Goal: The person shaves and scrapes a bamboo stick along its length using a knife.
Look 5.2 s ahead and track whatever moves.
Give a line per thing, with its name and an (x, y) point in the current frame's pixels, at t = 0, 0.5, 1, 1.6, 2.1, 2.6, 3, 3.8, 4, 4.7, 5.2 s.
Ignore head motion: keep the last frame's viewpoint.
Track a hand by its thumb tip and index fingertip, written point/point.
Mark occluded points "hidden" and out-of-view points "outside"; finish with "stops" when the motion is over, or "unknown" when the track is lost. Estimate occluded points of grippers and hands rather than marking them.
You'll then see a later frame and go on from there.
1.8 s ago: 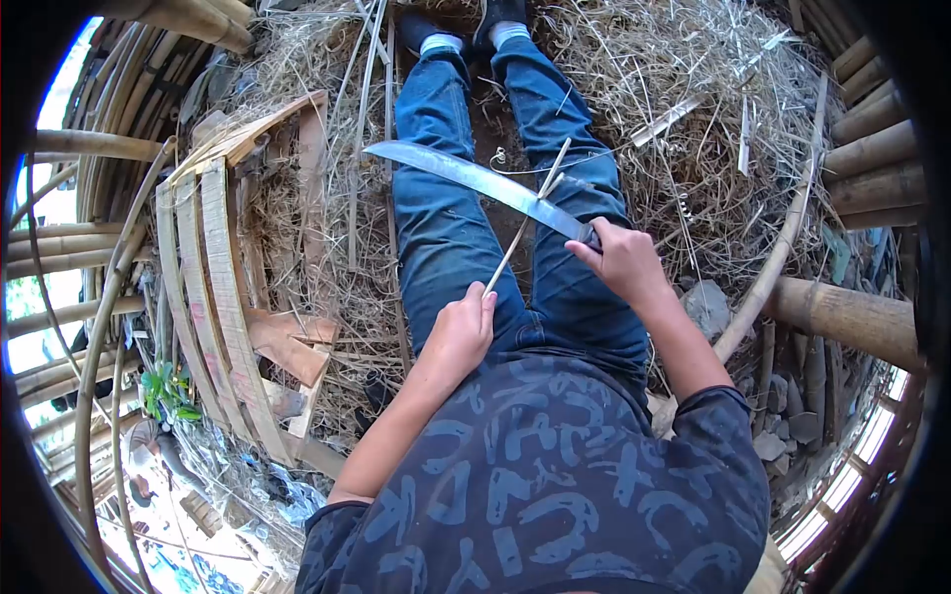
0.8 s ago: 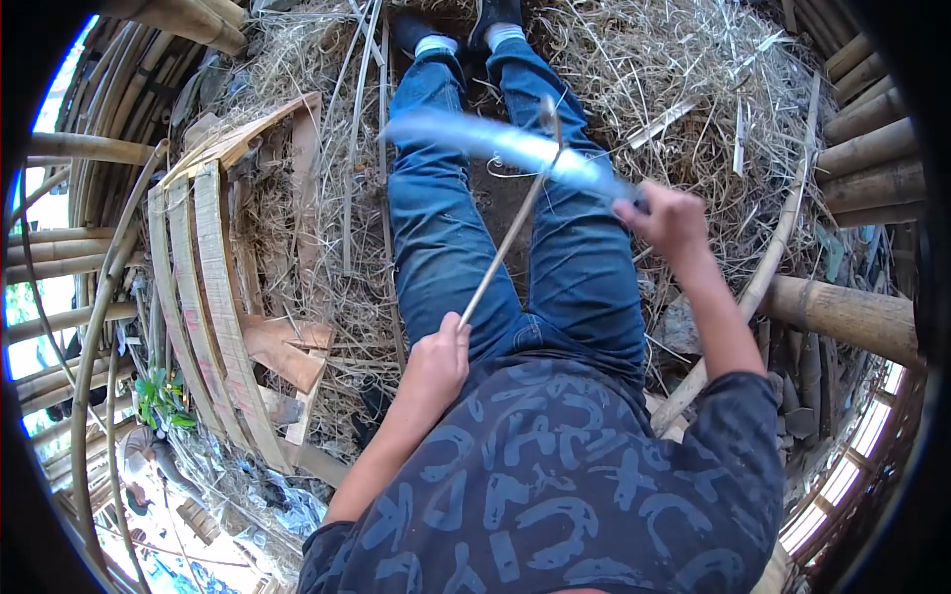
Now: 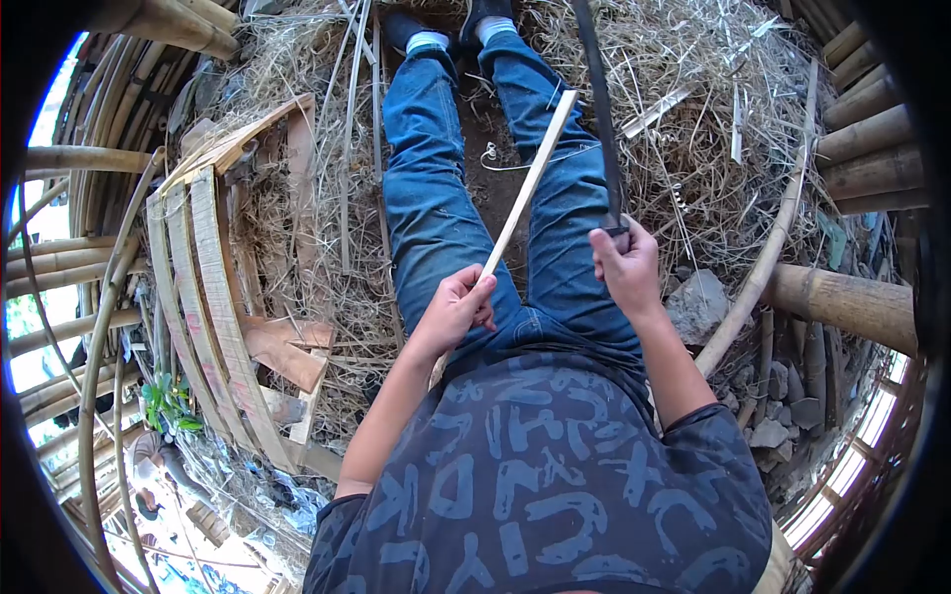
long curved steel knife: (600, 101) (590, 100) (435, 176) (456, 232) (465, 226) (472, 204) (449, 221) (439, 219) (466, 176) (455, 238) (476, 219)
flat bamboo stick: (514, 217) (531, 250) (550, 226) (549, 217) (533, 209) (505, 199) (517, 210) (514, 226) (495, 233) (516, 237) (508, 253)
left hand: (491, 274)/(492, 292) (494, 292)/(490, 324) (508, 269)/(507, 298) (511, 273)/(508, 302) (497, 274)/(495, 305) (473, 274)/(472, 307) (478, 280)/(477, 310) (470, 298)/(467, 327) (461, 308)/(461, 335) (474, 308)/(474, 333) (465, 327)/(463, 348)
right hand: (592, 229)/(601, 245) (545, 216)/(559, 221) (533, 278)/(560, 271) (568, 260)/(601, 233) (579, 247)/(619, 222) (584, 240)/(621, 217) (554, 235)/(603, 213) (560, 236)/(610, 212) (580, 200)/(626, 180) (570, 232)/(620, 205) (582, 223)/(624, 194)

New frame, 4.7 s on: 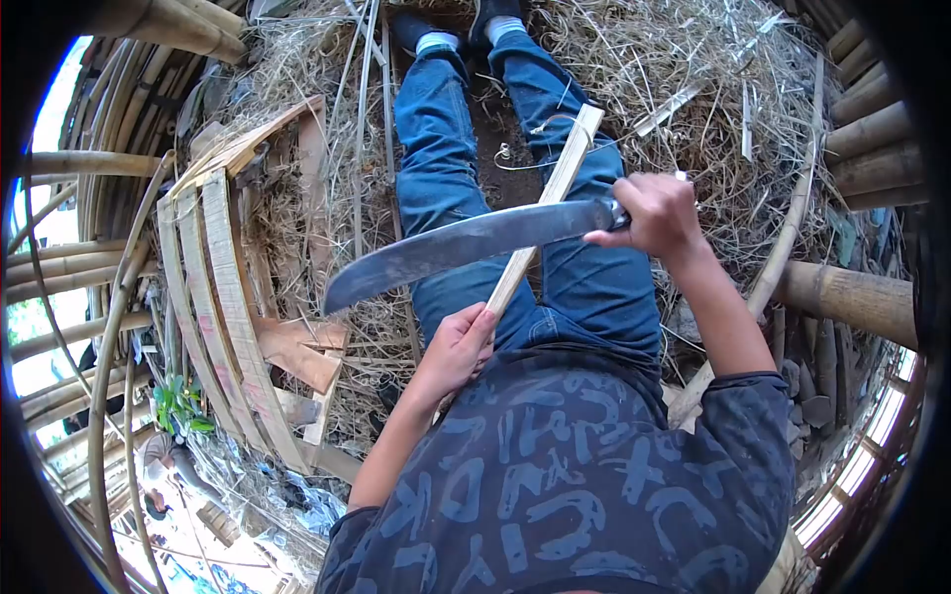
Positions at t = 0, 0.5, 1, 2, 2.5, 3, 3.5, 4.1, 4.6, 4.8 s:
long curved steel knife: (473, 238) (492, 219) (639, 89) (489, 166) (497, 137) (530, 85) (593, 135) (422, 230) (514, 124) (491, 121)
flat bamboo stick: (533, 236) (525, 252) (509, 250) (510, 241) (510, 244) (523, 255) (510, 236) (550, 227) (507, 242) (515, 238)
left hand: (491, 307)/(492, 333) (483, 327)/(480, 348) (487, 311)/(491, 337) (485, 309)/(484, 343) (484, 315)/(484, 348) (492, 333)/(488, 366) (484, 312)/(496, 344) (508, 308)/(505, 339) (484, 316)/(484, 348) (491, 307)/(493, 340)
right hand: (587, 232)/(636, 203) (599, 222)/(639, 193) (662, 199)/(652, 230) (598, 221)/(632, 206) (602, 199)/(641, 192) (615, 174)/(650, 177) (598, 210)/(609, 242) (560, 283)/(599, 265) (604, 197)/(641, 198) (593, 211)/(629, 213)

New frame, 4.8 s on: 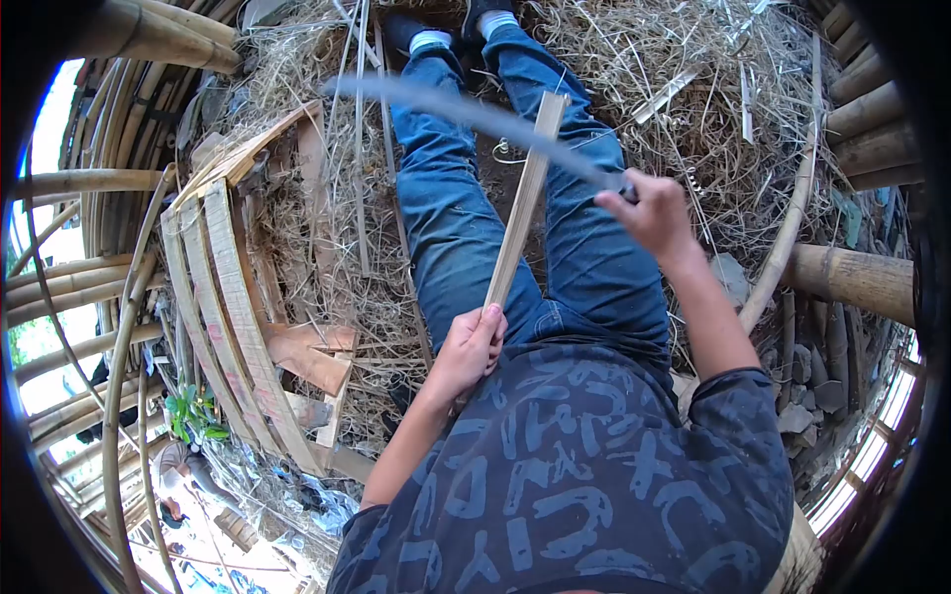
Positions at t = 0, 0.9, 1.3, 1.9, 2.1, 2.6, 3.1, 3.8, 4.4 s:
long curved steel knife: (484, 116) (489, 231) (517, 181) (485, 221) (521, 156) (588, 92) (588, 93) (463, 222) (468, 233)
flat bamboo stick: (516, 232) (547, 244) (529, 239) (546, 246) (537, 246) (520, 230) (503, 228) (540, 235) (524, 247)
left hand: (495, 302)/(498, 335) (517, 308)/(513, 323) (504, 308)/(500, 329) (511, 318)/(509, 331) (498, 322)/(495, 335) (482, 319)/(479, 330) (490, 289)/(489, 324) (519, 298)/(520, 319) (514, 296)/(509, 316)
right hand: (592, 201)/(630, 202) (592, 241)/(640, 217) (617, 212)/(666, 200) (592, 241)/(639, 220) (622, 195)/(664, 183) (664, 160)/(694, 179) (628, 209)/(630, 234) (558, 267)/(596, 259) (543, 267)/(587, 258)

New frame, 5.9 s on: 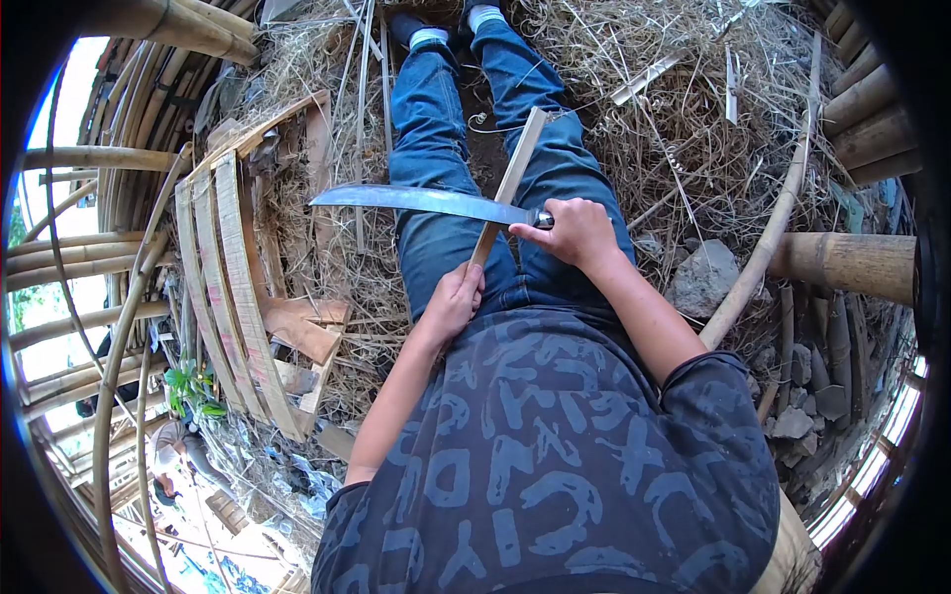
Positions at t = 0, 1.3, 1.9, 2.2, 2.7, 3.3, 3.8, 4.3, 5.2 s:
long curved steel knife: (431, 200) (434, 172) (478, 162) (470, 181) (476, 178) (473, 161) (605, 85) (629, 80) (641, 93)
flat bamboo stick: (498, 209) (501, 208) (523, 214) (514, 223) (500, 240) (507, 236) (498, 234) (490, 230) (491, 229)
curled bamboo shaving: hidden hidden hidden (557, 152) (557, 152) (557, 152) (572, 155) (568, 160) (582, 157)
left hand: (476, 263)/(479, 287) (475, 264)/(479, 282) (496, 257)/(492, 274) (487, 266)/(486, 285) (463, 291)/(464, 313) (466, 287)/(458, 315) (459, 294)/(448, 324) (457, 287)/(446, 319) (458, 285)/(447, 317)
right hand: (511, 234)/(560, 226) (521, 218)/(565, 215) (546, 201)/(587, 206) (542, 211)/(585, 209) (541, 209)/(586, 208) (552, 209)/(588, 211) (565, 167)/(580, 174) (579, 167)/(586, 172) (594, 161)/(605, 160)

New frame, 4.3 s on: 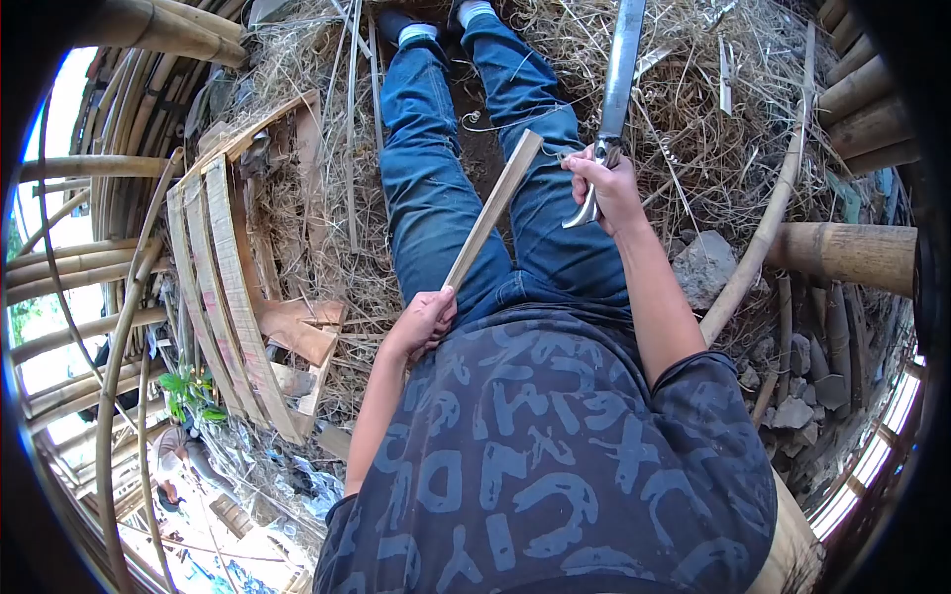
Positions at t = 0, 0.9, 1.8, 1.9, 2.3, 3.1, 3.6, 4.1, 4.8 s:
long curved steel knife: (621, 71) (634, 85) (741, 103) (688, 80) (580, 64) (672, 80) (428, 146) (437, 175) (417, 169)
flat bamboo stick: (483, 227) (485, 226) (483, 221) (484, 222) (485, 220) (486, 218) (505, 181) (504, 194) (502, 196)
right hand: (572, 161)/(579, 166) (588, 155)/(599, 153) (676, 141)/(689, 138) (633, 145)/(647, 136) (547, 160)/(556, 151) (624, 149)/(639, 154) (510, 225)/(546, 229) (537, 215)/(582, 207) (517, 222)/(562, 215)

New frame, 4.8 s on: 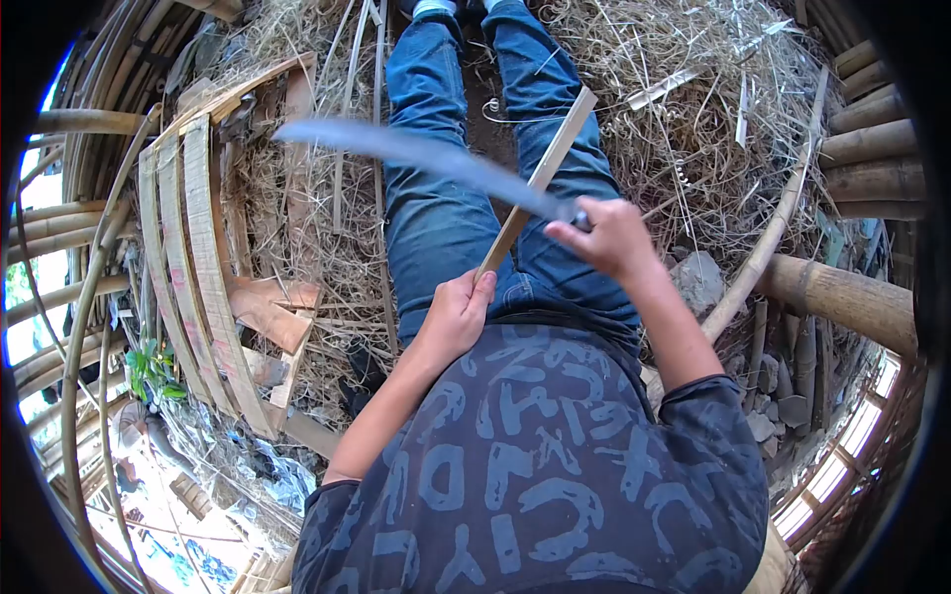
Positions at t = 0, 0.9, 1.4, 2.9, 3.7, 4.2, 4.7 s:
long curved steel knife: (438, 157) (403, 224) (594, 124) (488, 168) (497, 180) (473, 195) (456, 224)
flat bamboo stick: (528, 200) (516, 205) (519, 215) (535, 226) (523, 220) (512, 226) (498, 246)
left hand: (489, 270)/(486, 299) (478, 274)/(476, 293) (471, 277)/(478, 304) (499, 264)/(494, 290) (488, 265)/(489, 288) (486, 267)/(480, 291) (466, 294)/(464, 316)
right hand: (545, 232)/(586, 228) (517, 249)/(564, 231) (605, 173)/(623, 202) (558, 216)/(594, 224) (563, 233)/(596, 238) (550, 239)/(592, 245) (542, 255)/(585, 248)

